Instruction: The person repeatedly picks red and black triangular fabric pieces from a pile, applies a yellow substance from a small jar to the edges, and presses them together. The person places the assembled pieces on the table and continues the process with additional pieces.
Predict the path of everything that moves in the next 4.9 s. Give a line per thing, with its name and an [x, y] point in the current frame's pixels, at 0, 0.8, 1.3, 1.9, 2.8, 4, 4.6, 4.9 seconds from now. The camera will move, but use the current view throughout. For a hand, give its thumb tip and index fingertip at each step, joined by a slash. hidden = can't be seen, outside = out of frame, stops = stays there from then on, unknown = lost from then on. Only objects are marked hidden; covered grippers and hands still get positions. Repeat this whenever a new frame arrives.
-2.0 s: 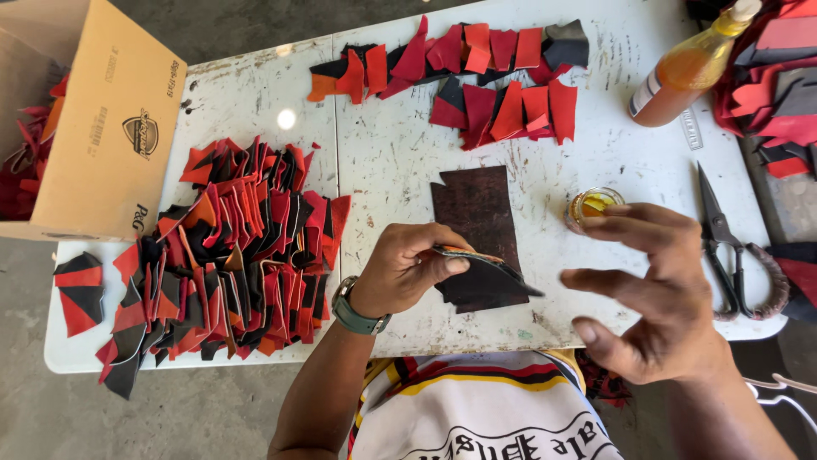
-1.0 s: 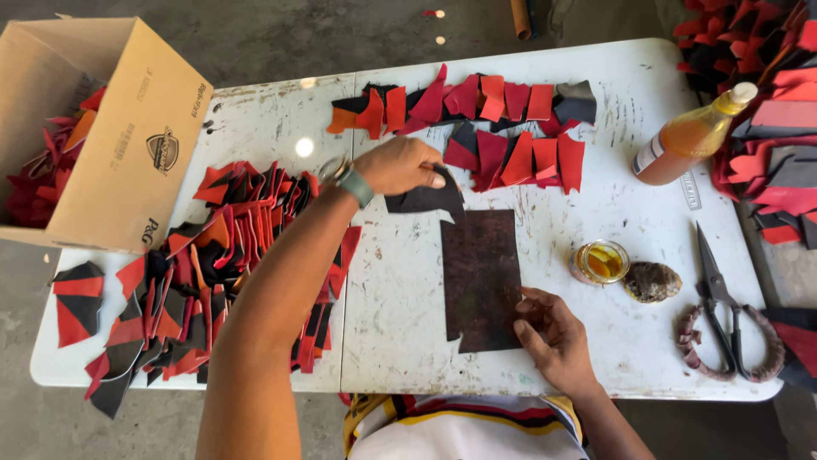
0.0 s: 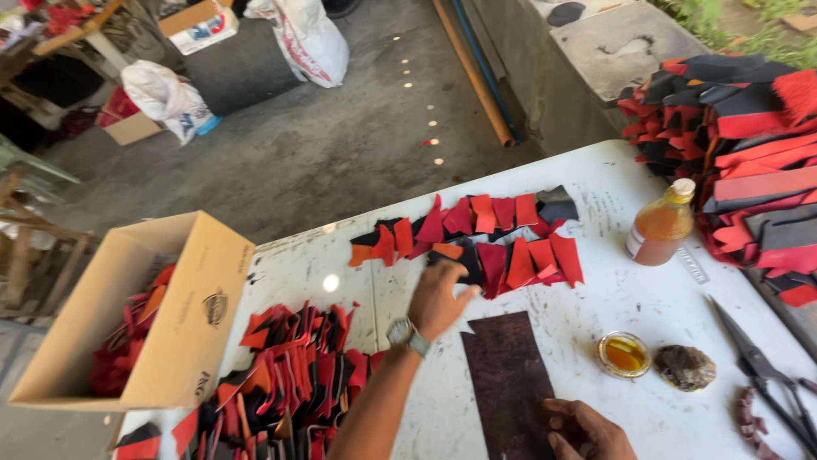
left hand: [476, 291]/[462, 274] [386, 456]/[375, 439] outside [226, 446]/[213, 441] outside [216, 448]/[186, 441] [176, 457]/[190, 449] outside/[180, 447]
right hand: [550, 434]/[547, 406] [581, 392]/[587, 376] [550, 395]/[548, 375] [514, 399]/[508, 368] [514, 377]/[509, 348] [507, 370]/[504, 343] [510, 374]/[507, 346] [511, 377]/[507, 349]

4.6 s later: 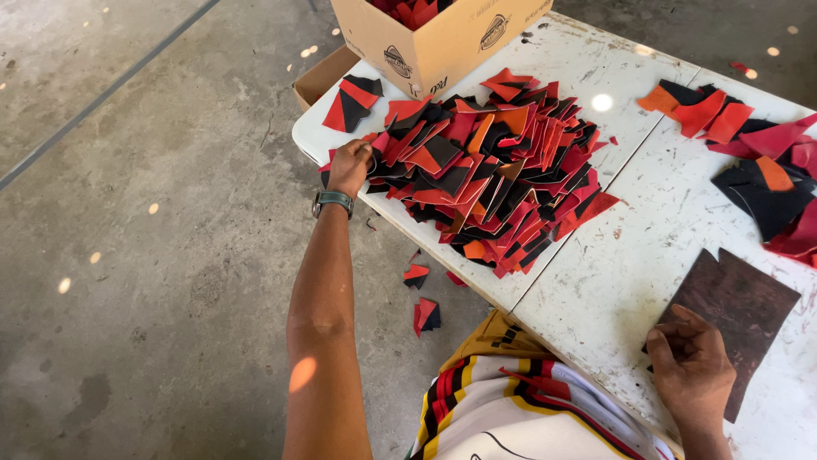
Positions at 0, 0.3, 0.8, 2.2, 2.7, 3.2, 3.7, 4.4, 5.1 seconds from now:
red and black leather piece with red strip: [377, 156] [372, 152] [383, 155] [666, 314] [700, 339] [717, 351] [722, 346] [710, 361] [711, 310]
left hand: [379, 132]/[384, 137] [373, 130]/[380, 129] [395, 150]/[392, 140] [650, 290]/[652, 290] [677, 332]/[695, 306] [680, 328]/[691, 312] [699, 344]/[717, 321] [700, 333]/[696, 326] [687, 306]/[684, 294]
right hand: [657, 331]/[679, 312] [658, 334]/[679, 314] [657, 334]/[676, 316] [707, 312]/[764, 291] [748, 346]/outside [765, 361]/outside [760, 357]/outside [772, 381]/outside [815, 446]/outside

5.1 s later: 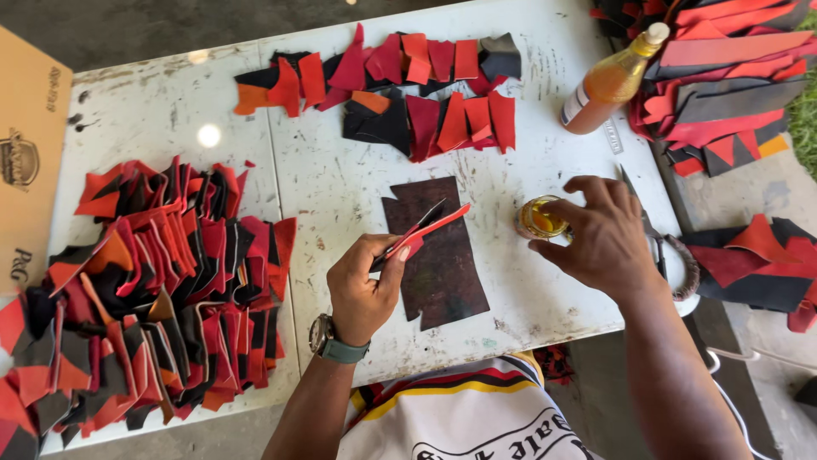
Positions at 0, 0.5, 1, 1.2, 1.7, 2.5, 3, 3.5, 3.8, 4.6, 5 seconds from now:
red and black leather piece with red strip: [416, 238] [438, 243] [463, 263] [466, 254] [437, 222] [458, 277] [454, 277] [455, 276] [462, 278] [417, 243] [432, 250]
left hand: [404, 248]/[394, 242] [423, 252]/[417, 243] [448, 255]/[441, 247] [455, 267]/[445, 247] [417, 238]/[409, 231] [439, 282]/[437, 260] [428, 276]/[426, 262] [427, 276]/[426, 265] [441, 280]/[434, 267] [392, 259]/[381, 258] [407, 266]/[397, 268]
right hand: [538, 246]/[546, 209] [556, 260]/[553, 211] [513, 274]/[533, 201] [498, 252]/[521, 200] [514, 316]/[514, 227] [551, 342]/[505, 256] [512, 323]/[473, 259] [513, 326]/[486, 258] [489, 337]/[456, 266] [541, 243]/[552, 205] [524, 252]/[532, 220]

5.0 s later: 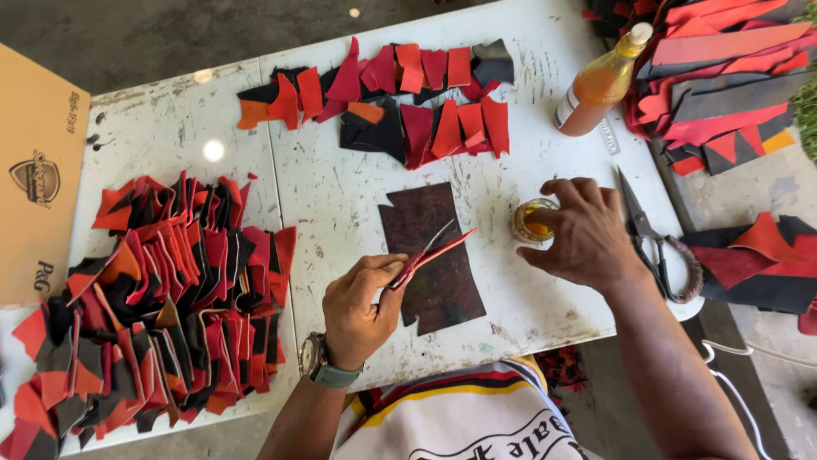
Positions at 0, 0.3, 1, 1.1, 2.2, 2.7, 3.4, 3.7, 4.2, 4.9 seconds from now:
red and black leather piece with red strip: [425, 256] [445, 257] [472, 266] [470, 267] [469, 265] [453, 261] [439, 261] [449, 265] stops
left hand: [402, 271]/[391, 273] [422, 273]/[413, 272] [436, 288]/[443, 284] [436, 290]/[444, 286] [440, 284]/[445, 282] [431, 275]/[422, 277] [426, 276]/[411, 277] [436, 281]/[422, 285] [443, 279]/[426, 289] [440, 270]/[419, 286]
right hand: [522, 255]/[529, 223] [524, 259]/[532, 225] [560, 331]/[535, 249] [542, 325]/[522, 245] [500, 343]/[489, 282] [497, 310]/[510, 234] [550, 254]/[550, 224] [548, 243]/[549, 223] [515, 297]/[521, 214] [486, 309]/[486, 236]

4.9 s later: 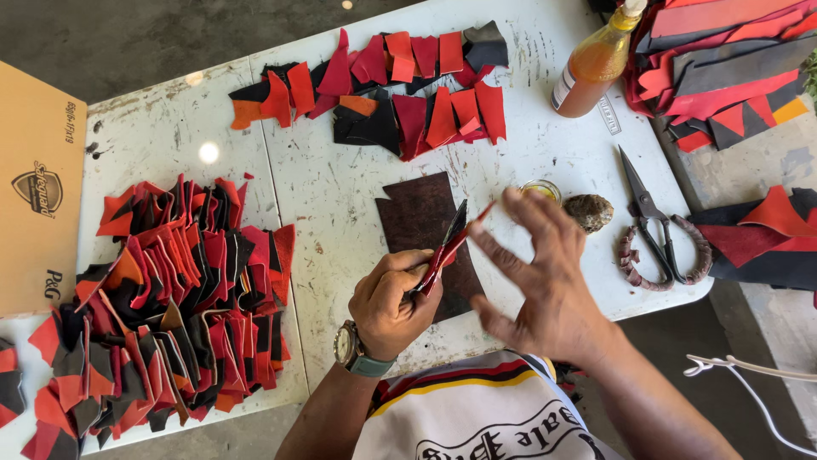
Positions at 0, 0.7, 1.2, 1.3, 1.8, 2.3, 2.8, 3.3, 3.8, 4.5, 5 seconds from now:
red and black leather piece with red strip: [448, 249] [451, 248] [452, 247] [452, 247] [451, 248] [450, 253] [471, 284] [463, 278] [450, 275] [438, 231] [428, 230]
left hand: [439, 260]/[417, 278] [441, 260]/[423, 271] [442, 259]/[425, 268] [443, 259]/[425, 267] [438, 260]/[425, 268] [435, 267]/[421, 277] [447, 288]/[443, 268] [444, 283]/[433, 266] [422, 278]/[411, 266] [410, 252]/[410, 239] [396, 254]/[398, 247]
right hand: [486, 298]/[482, 224] [475, 304]/[473, 249] [468, 316]/[469, 248] [463, 325]/[459, 257] [458, 316]/[467, 242] [485, 285]/[492, 227] [597, 298]/[537, 244] [500, 324]/[463, 261] [517, 317]/[496, 258] [464, 312]/[464, 238] [449, 316]/[448, 249]

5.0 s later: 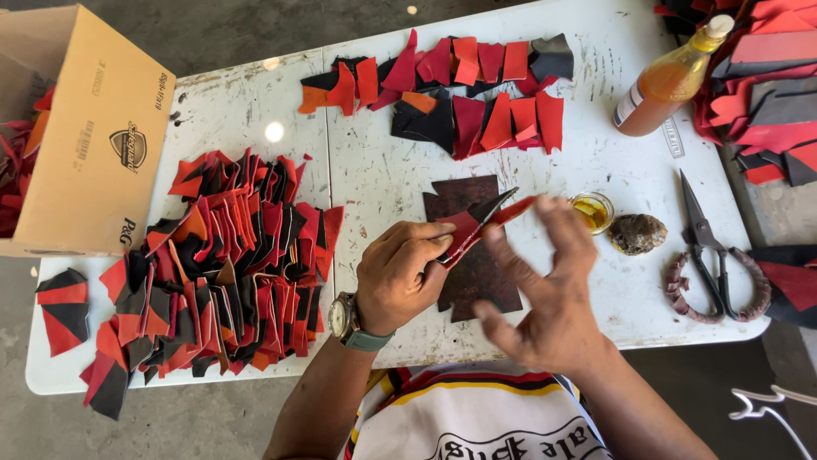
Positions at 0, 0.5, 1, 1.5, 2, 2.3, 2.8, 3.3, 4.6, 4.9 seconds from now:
red and black leather piece with red strip: [472, 227] [472, 236] [475, 238] [477, 237] [476, 235] [469, 254] [363, 182] [390, 142] [373, 127] [373, 127]
left hand: [437, 247]/[441, 240] [444, 250]/[434, 250] [436, 250]/[434, 257] [447, 253]/[443, 251] [448, 250]/[444, 249] [456, 242]/[440, 237] [368, 172]/[360, 154] [395, 129]/[390, 114] [411, 333]/[417, 323] [244, 319]/[246, 313]
right hand: [481, 314]/[490, 248] [491, 289]/[511, 230] [530, 281]/[539, 208] [490, 290]/[500, 231] [486, 296]/[500, 237] [507, 309]/[518, 250] [537, 300]/[546, 261] [537, 301]/[550, 263] [505, 302]/[505, 254] [499, 289]/[498, 240]

